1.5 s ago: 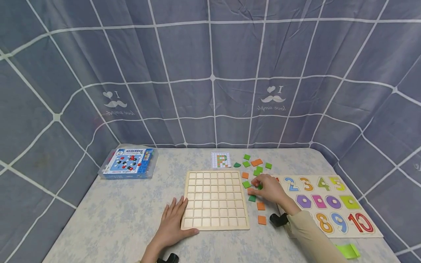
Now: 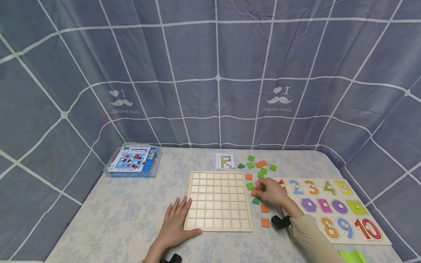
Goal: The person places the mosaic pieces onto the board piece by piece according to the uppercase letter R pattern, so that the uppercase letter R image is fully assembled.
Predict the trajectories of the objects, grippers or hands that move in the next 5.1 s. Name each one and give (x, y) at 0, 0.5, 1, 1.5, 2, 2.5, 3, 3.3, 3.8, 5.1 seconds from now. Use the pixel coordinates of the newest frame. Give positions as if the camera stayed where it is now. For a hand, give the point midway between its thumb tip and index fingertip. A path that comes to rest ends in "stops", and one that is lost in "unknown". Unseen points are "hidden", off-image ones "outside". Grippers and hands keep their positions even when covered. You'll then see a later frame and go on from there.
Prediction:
orange square mosaic tile: (255, 193) (248, 186) (228, 181) (216, 181) (211, 181) stops
right hand: (253, 193) (245, 185) (225, 181) (213, 180) (208, 180) (207, 181) (207, 180) (207, 181) (208, 182) (244, 182)

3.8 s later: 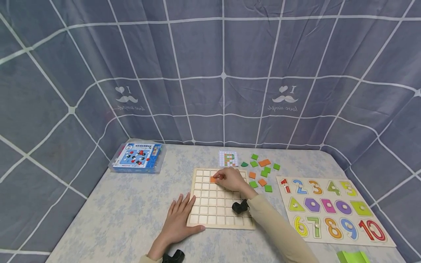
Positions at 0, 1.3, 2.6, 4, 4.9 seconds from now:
light green square mosaic tile: (253, 184) (253, 184) (255, 185) (243, 178) (221, 178)
right hand: (212, 180) (248, 180) (252, 186) (241, 179) (219, 178)

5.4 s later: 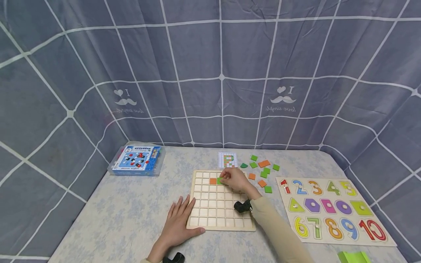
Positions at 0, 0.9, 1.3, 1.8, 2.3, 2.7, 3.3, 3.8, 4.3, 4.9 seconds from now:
right hand: (218, 181) (218, 181) (218, 180) (222, 177) (238, 169) (248, 169) (250, 175) stops

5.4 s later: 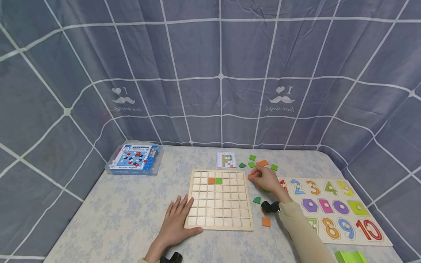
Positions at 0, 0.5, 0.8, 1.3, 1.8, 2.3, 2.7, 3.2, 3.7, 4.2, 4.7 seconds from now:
orange square mosaic tile: (251, 177) (246, 174) (239, 174) (230, 177) (226, 180) stops
right hand: (248, 177) (243, 175) (237, 175) (227, 178) (224, 180) (224, 180) (224, 181) (229, 178) (239, 167) stops

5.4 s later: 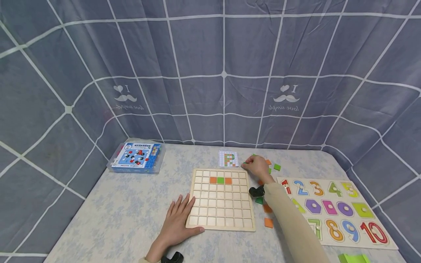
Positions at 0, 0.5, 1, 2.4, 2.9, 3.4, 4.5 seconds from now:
dark green quarter-circle tile: (244, 164) (246, 164) (245, 164) (240, 173) (235, 178) stops
right hand: (242, 165) (243, 166) (243, 166) (237, 174) (234, 180) stops

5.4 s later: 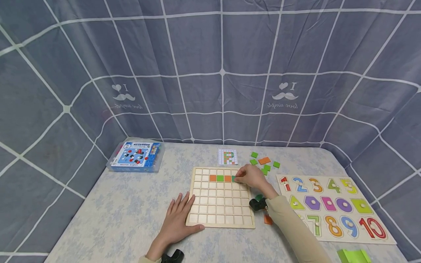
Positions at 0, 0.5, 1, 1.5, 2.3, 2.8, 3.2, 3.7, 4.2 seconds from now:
light green square mosaic tile: (276, 164) (276, 164) (276, 164) (276, 164) (277, 165) (277, 165) (277, 164) (276, 165) (268, 163)
right hand: (233, 180) (233, 180) (233, 180) (244, 170) (274, 164) (275, 166) (275, 166) (275, 165) (266, 164)

